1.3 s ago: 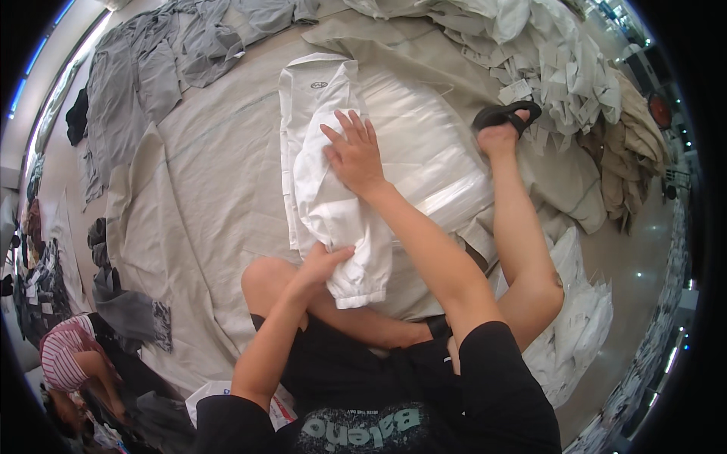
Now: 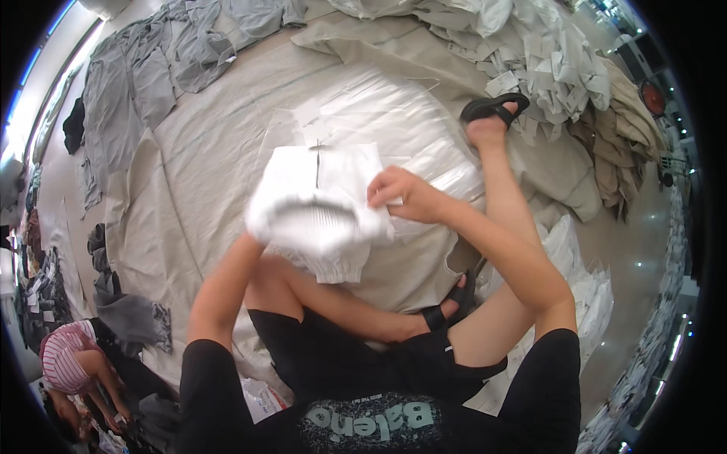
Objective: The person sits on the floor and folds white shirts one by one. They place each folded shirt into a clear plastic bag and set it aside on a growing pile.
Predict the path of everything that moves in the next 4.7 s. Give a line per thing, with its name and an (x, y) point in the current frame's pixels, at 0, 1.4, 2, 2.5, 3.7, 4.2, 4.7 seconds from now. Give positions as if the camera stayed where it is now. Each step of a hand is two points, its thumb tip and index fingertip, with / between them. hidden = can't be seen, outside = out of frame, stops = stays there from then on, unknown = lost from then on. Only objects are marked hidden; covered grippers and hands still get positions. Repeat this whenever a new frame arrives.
white shirt: (320, 204) (336, 207) (331, 205) (328, 208) (339, 191) (421, 197) (417, 254)
left hand: (315, 203)/(316, 188) (292, 189)/(303, 188) (299, 195)/(286, 204) (307, 201)/(292, 206) (352, 232)/(332, 207) (314, 249)/(313, 246) (293, 206)/(295, 204)
right hand: (383, 212)/(368, 209) (314, 209)/(313, 186) (361, 199)/(393, 179) (351, 205)/(376, 191) (326, 207)/(358, 178) (419, 195)/(418, 181) (421, 257)/(412, 229)

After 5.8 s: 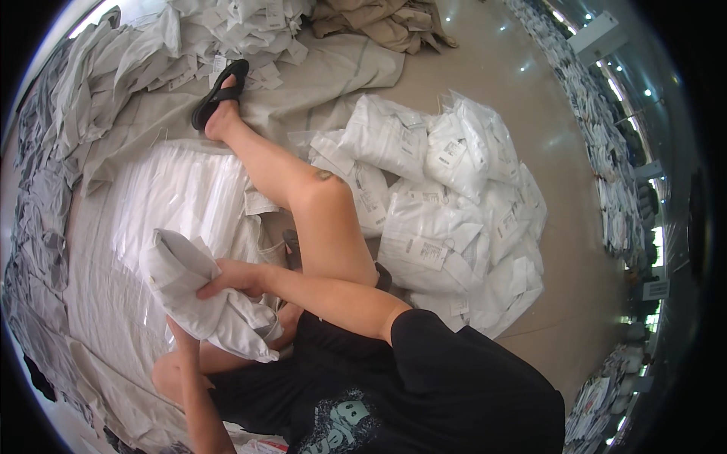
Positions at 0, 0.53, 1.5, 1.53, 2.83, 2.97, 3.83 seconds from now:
white shirt: (207, 295) (210, 295) (209, 306) (208, 306) (204, 307) (199, 298) (229, 391)
left hand: (197, 303)/(182, 290) (195, 308)/(189, 292) (189, 316)/(182, 301) (188, 316)/(183, 301) (179, 329)/(174, 316) (164, 334)/(165, 328) (200, 362)/(197, 346)
right hand: (204, 300)/(190, 286) (204, 301)/(192, 290) (206, 310)/(195, 301) (206, 311)/(195, 302) (206, 314)/(191, 299) (204, 303)/(189, 289) (265, 380)/(230, 371)

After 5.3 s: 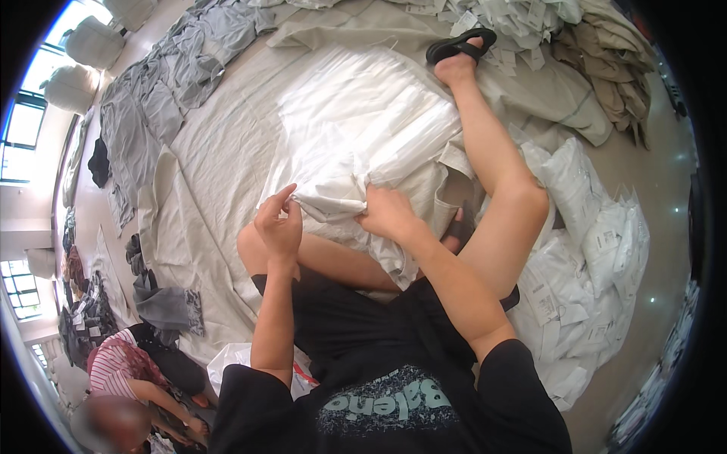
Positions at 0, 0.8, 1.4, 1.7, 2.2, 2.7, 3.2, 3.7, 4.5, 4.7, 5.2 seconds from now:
white shirt: (352, 213) (352, 219) (356, 207) (339, 184) (352, 157) (350, 140) (346, 145) (342, 153) (349, 154) (319, 148) (359, 210)
clear plastic bag: (318, 182) (309, 168) (305, 156) (319, 130) (341, 132) (346, 141) (344, 145) (342, 153) (349, 154) (318, 145) (360, 202)
left hand: (289, 201)/(292, 184) (328, 190)/(331, 183) (346, 196)/(361, 182) (303, 180)/(298, 172) (326, 216)/(318, 210) (357, 224)/(351, 216) (355, 212)/(345, 197) (345, 223)/(343, 221) (328, 211)/(333, 207) (242, 166)/(243, 160) (333, 147)/(345, 130)
right hand: (362, 216)/(371, 200) (361, 226)/(368, 196) (349, 196)/(359, 182) (344, 177)/(348, 166) (356, 147)/(354, 147) (345, 139)/(383, 112) (370, 152)/(375, 123) (363, 172)/(387, 141) (419, 183)/(421, 179) (409, 140)/(412, 137) (358, 141)/(353, 139)

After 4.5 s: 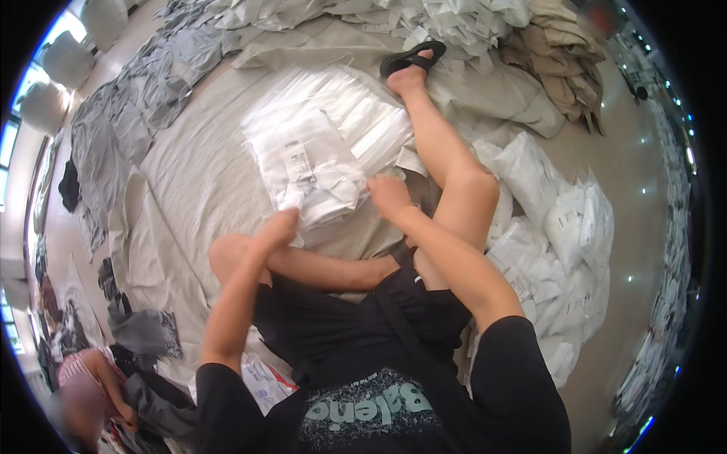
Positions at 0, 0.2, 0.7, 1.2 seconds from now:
white shirt: (307, 168) (279, 157) (319, 210) (310, 218)
clear plastic bag: (307, 168) (279, 154) (319, 203) (311, 209)
left hand: (290, 224)/(294, 220) (209, 179)/(210, 173) (293, 152)/(303, 136) (270, 157)/(269, 156)
right hand: (374, 189)/(375, 186) (359, 144)/(362, 140) (315, 148)/(310, 146) (328, 166)/(329, 167)

